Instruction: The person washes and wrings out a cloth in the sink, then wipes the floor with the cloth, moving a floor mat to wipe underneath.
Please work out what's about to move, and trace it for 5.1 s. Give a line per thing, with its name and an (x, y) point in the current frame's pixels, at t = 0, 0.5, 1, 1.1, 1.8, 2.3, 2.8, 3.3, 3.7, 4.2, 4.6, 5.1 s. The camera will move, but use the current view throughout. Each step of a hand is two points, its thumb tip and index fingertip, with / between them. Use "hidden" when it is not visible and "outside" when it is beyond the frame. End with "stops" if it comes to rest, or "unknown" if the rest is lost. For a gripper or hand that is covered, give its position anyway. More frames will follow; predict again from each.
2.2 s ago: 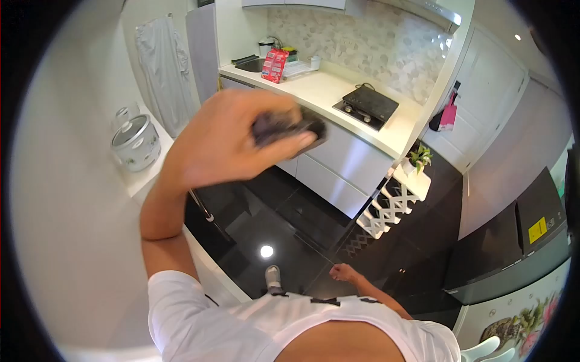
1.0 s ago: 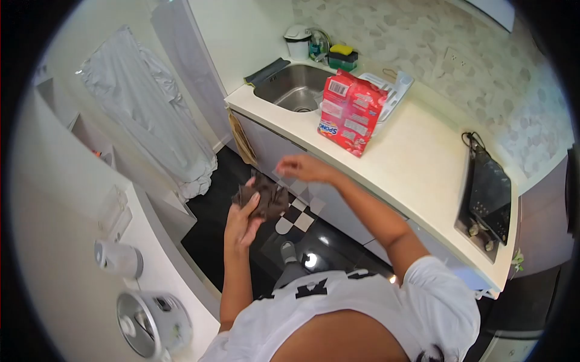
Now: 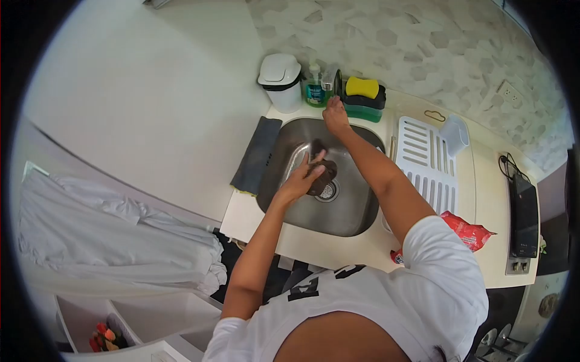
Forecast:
dark brown cloth: (322, 176) (335, 154) (324, 149) (322, 156) (328, 175) (320, 166) (321, 165) (328, 173) (331, 173) (308, 174) (321, 176) (320, 176)
left hand: (320, 163)/(320, 153) (336, 139)/(338, 135) (318, 128)/(316, 126) (311, 133)/(311, 135) (319, 156)/(323, 159) (303, 146)/(306, 147) (323, 165)/(330, 166) (299, 155)/(301, 157) (322, 172)/(320, 171) (316, 166)/(321, 166) (321, 168)/(327, 172) (319, 163)/(322, 162)
right hand: (330, 115)/(327, 98) (335, 113)/(335, 103) (334, 148)/(342, 142) (337, 155)/(341, 152) (343, 162)/(345, 171) (336, 171)/(338, 159) (313, 154)/(317, 155) (343, 167)/(345, 163) (335, 171)/(337, 159) (297, 169)/(304, 160) (320, 161)/(321, 166) (332, 189)/(335, 176)

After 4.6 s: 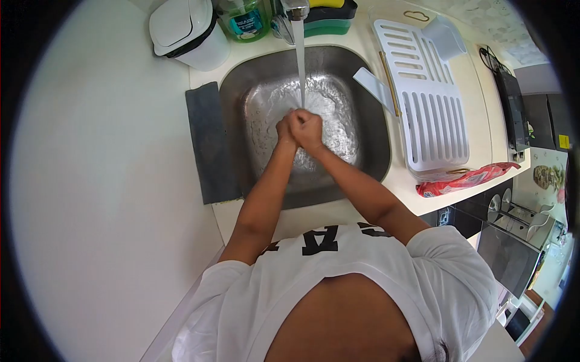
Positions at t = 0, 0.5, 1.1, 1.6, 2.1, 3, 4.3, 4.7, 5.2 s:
dark brown cloth: (297, 124) (298, 125) (301, 119) (301, 110) (305, 135) (312, 121) (332, 156) (324, 135) (316, 107)
left hand: (290, 111)/(299, 113) (295, 115)/(296, 110) (293, 114)/(300, 115) (283, 101)/(280, 105) (288, 127)/(284, 125) (291, 111)/(306, 106) (353, 181)/(350, 179) (343, 151)/(343, 143) (322, 121)/(320, 119)
right hand: (293, 111)/(294, 113) (315, 131)/(310, 113) (293, 108)/(294, 115) (323, 92)/(326, 91) (298, 122)/(290, 117) (309, 104)/(309, 104) (287, 143)/(299, 153) (289, 121)/(300, 124) (296, 89)/(292, 88)

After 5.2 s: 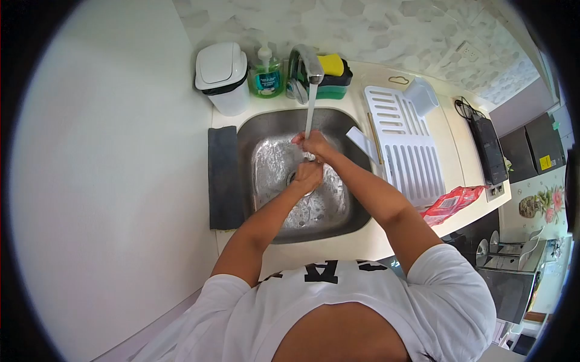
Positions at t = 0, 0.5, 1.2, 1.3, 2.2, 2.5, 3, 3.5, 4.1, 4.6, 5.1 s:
dark brown cloth: (314, 159) (313, 157) (314, 146) (310, 147) (306, 172) (314, 173) (320, 175) (324, 193) (331, 202) hidden hidden
left hand: (318, 171)/(317, 171) (311, 143)/(306, 147) (317, 137)/(310, 132) (314, 136)/(308, 130) (289, 160)/(298, 158) (303, 158)/(318, 159) (306, 158)/(303, 147) (350, 210)/(347, 209) (351, 208)/(348, 203) (351, 204)/(351, 197) (339, 208)/(333, 203)
right hand: (299, 143)/(296, 142) (304, 138)/(308, 136) (301, 102)/(300, 107) (299, 102)/(300, 108) (300, 164)/(309, 160) (306, 163)/(308, 157) (340, 147)/(330, 163) (292, 192)/(300, 198) (308, 198)/(310, 197) (308, 200)/(306, 197) (304, 207)/(303, 209)

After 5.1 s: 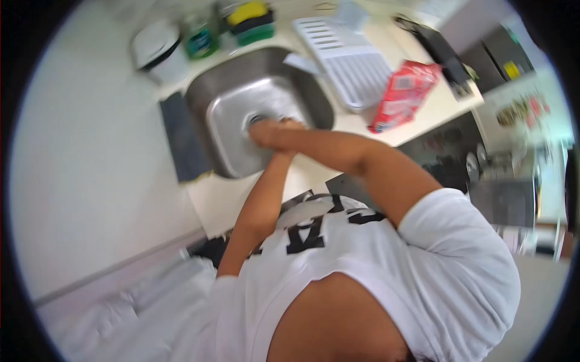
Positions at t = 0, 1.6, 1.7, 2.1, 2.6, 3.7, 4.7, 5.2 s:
dark brown cloth: hidden hidden (522, 155) (522, 194) (526, 217) (521, 276) (495, 333) (480, 356)

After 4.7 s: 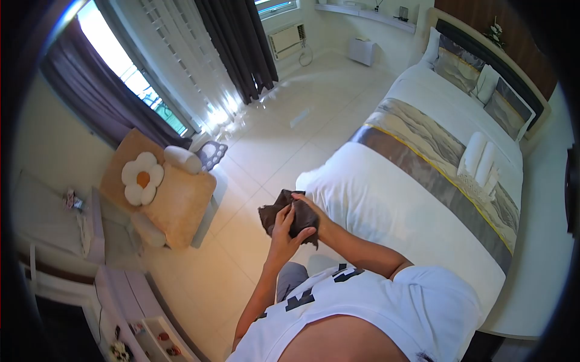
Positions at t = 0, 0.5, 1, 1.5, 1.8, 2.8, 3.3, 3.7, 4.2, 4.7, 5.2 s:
dark brown cloth: (290, 217) (263, 107) (278, 58) (296, 36) (310, 27) (347, 72) (335, 65) (334, 58) (321, 50) (314, 52) (305, 57)
left hand: (315, 229)/(296, 207) (260, 102)/(263, 100) (279, 58)/(280, 54) (295, 34)/(296, 31) (309, 26)/(310, 24) (327, 70)/(328, 66) (327, 70)/(330, 66) (327, 70)/(330, 66) (326, 69)/(330, 66) (323, 69)/(323, 65) (318, 72)/(316, 67)
right hand: (295, 193)/(290, 203) (280, 93)/(267, 99) (291, 50)/(280, 52) (306, 31)/(300, 33) (320, 25)/(315, 27) (347, 69)/(350, 71) (331, 66)/(333, 65) (332, 58)/(332, 57) (318, 51)/(319, 50) (313, 54)/(312, 53) (307, 59)/(305, 58)

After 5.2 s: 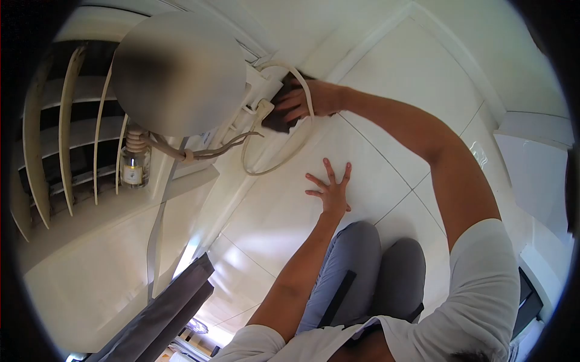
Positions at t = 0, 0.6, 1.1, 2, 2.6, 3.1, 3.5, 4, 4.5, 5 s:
dark brown cloth: (288, 102) (372, 50) (291, 113) (270, 151) (221, 199) (212, 209) (191, 254) (230, 189) (226, 204) (251, 175)
left hand: (349, 210)/(349, 164) (349, 210)/(349, 163) (346, 203)/(343, 169) (245, 155)/(253, 143) (207, 209)/(206, 195) (223, 211)/(210, 202) (199, 243)/(186, 242) (251, 176)/(234, 169) (241, 208)/(232, 200) (268, 180)/(253, 166)
right hand: (302, 118)/(285, 116) (378, 54)/(373, 38) (281, 131)/(273, 118) (315, 199)/(323, 179) (358, 213)/(360, 199) (336, 235)/(339, 218) (308, 235)/(310, 221) (331, 230)/(334, 217) (331, 233)/(335, 219) (335, 221)/(339, 206)

